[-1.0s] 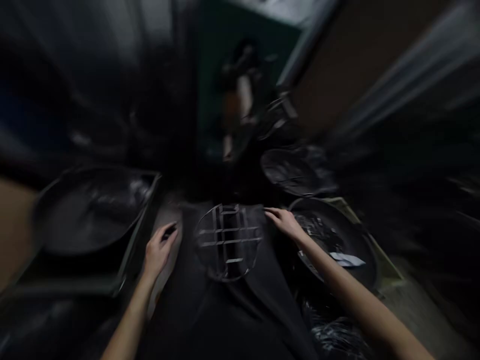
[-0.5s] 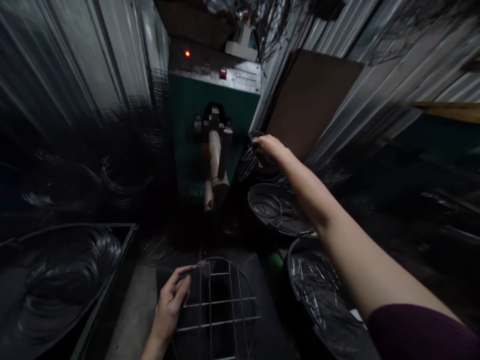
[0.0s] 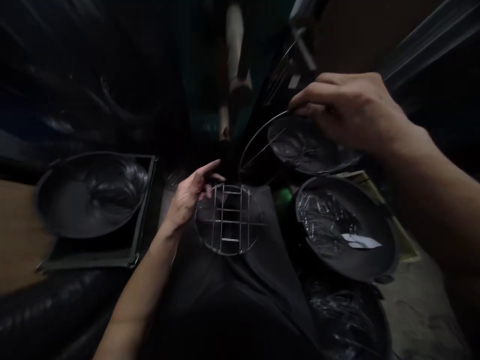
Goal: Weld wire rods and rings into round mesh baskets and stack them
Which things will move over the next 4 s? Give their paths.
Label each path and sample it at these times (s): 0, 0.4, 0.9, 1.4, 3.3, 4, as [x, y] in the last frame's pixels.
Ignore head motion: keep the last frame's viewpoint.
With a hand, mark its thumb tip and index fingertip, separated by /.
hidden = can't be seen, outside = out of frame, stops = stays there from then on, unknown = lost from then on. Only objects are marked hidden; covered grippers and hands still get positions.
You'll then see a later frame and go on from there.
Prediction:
wire ring with crossbars: [276, 155] [232, 221] [230, 223] [229, 220] hidden hidden
left hand: [201, 180]/[215, 170] [195, 213]/[195, 200] [199, 218]/[196, 206] [199, 223]/[197, 206] unknown
right hand: [291, 112]/[278, 116] [256, 191]/[247, 184] [246, 194]/[239, 188] [257, 227]/[260, 205] [323, 145]/[328, 142] [230, 253]/[224, 253]

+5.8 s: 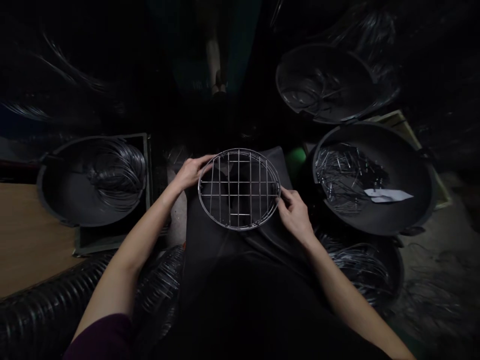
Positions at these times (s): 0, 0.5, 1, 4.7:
round wire mesh basket: [239, 189] [251, 176] [239, 190] hidden
plain wire ring: [239, 190] [246, 183] [239, 194] hidden
right hand: [277, 196]/[275, 184] [267, 222]/[274, 203] [265, 216]/[273, 200] [320, 179]/[322, 176]

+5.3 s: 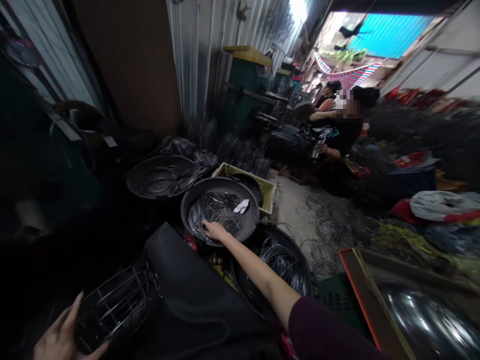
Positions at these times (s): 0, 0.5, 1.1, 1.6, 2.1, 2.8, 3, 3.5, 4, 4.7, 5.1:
round wire mesh basket: hidden [111, 315] [114, 315] [108, 312] [103, 310] [101, 306] [76, 298] [40, 274] [43, 268] [30, 263] [29, 257]
short wire rods: hidden hidden hidden [210, 215] [182, 254] [110, 304] [78, 301] [39, 279] [39, 271] [27, 260] hidden
right hand: [203, 233]/[204, 227] [206, 232]/[208, 226] [206, 227]/[208, 222] [209, 218]/[210, 215] [175, 258]/[172, 244] [105, 313]/[112, 310] [81, 323]/[71, 311] [59, 288]/[36, 293] [55, 281]/[37, 286] [41, 272]/[26, 272] [44, 251]/[54, 247]

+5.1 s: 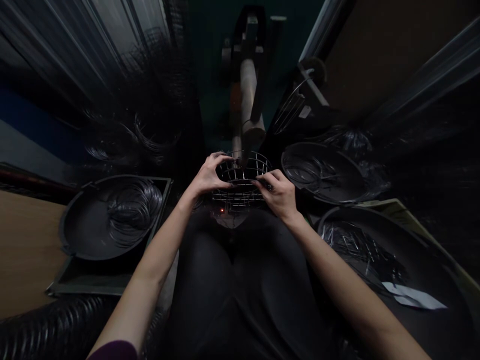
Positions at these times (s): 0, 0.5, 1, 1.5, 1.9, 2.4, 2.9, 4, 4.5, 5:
round wire mesh basket: [243, 177] [238, 173] [239, 173] [240, 205] [244, 194] [243, 186] [242, 182] hidden hidden [249, 219]
left hand: [233, 187]/[233, 161] [235, 173]/[233, 148] [217, 187]/[199, 158] [230, 217]/[234, 194] [234, 208]/[234, 182] [235, 196]/[236, 170] [236, 188]/[233, 165] unknown
right hand: [255, 181]/[255, 181] [251, 167]/[253, 167] [297, 265]/[289, 261] [243, 214]/[243, 213] [247, 205]/[239, 196] [247, 192]/[240, 184] [253, 185]/[252, 182] [368, 257]/[365, 255] [350, 251]/[347, 246] [352, 246]/[362, 261]

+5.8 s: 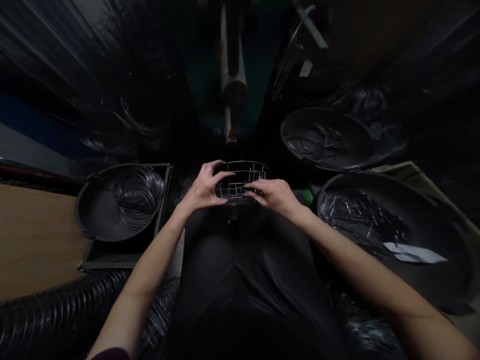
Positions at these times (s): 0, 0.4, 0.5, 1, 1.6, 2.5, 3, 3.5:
round wire mesh basket: [241, 184] [234, 167] [234, 164] [232, 159] [229, 152] [217, 161] [233, 167] [242, 165]
short wire rods: [248, 186] [235, 167] [236, 164] [234, 153] hidden hidden hidden hidden
left hand: [228, 199]/[233, 174] [225, 186]/[224, 157] [225, 182]/[225, 153] [221, 170]/[223, 142] [222, 157]/[219, 131] [211, 173]/[187, 139] [227, 180]/[221, 158] [230, 177]/[225, 152]
right hand: [246, 193]/[242, 186] [241, 178]/[233, 173] [241, 174]/[234, 170] [238, 163]/[232, 158] [243, 145]/[242, 145] [241, 192]/[241, 176] [237, 180]/[229, 169] [239, 176]/[236, 167]

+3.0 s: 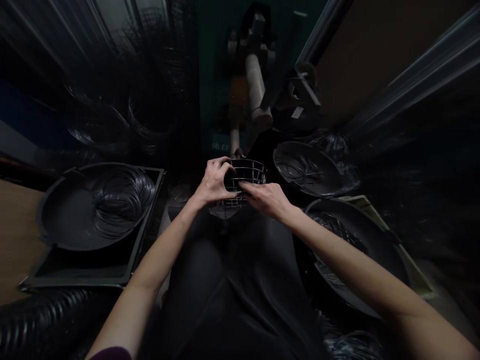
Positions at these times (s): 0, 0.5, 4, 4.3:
round wire mesh basket: [243, 182] [252, 181] [244, 202] [242, 199]
right hand: [246, 194]/[238, 183] [248, 191]/[245, 182] [250, 216]/[244, 207] [250, 212]/[243, 205]

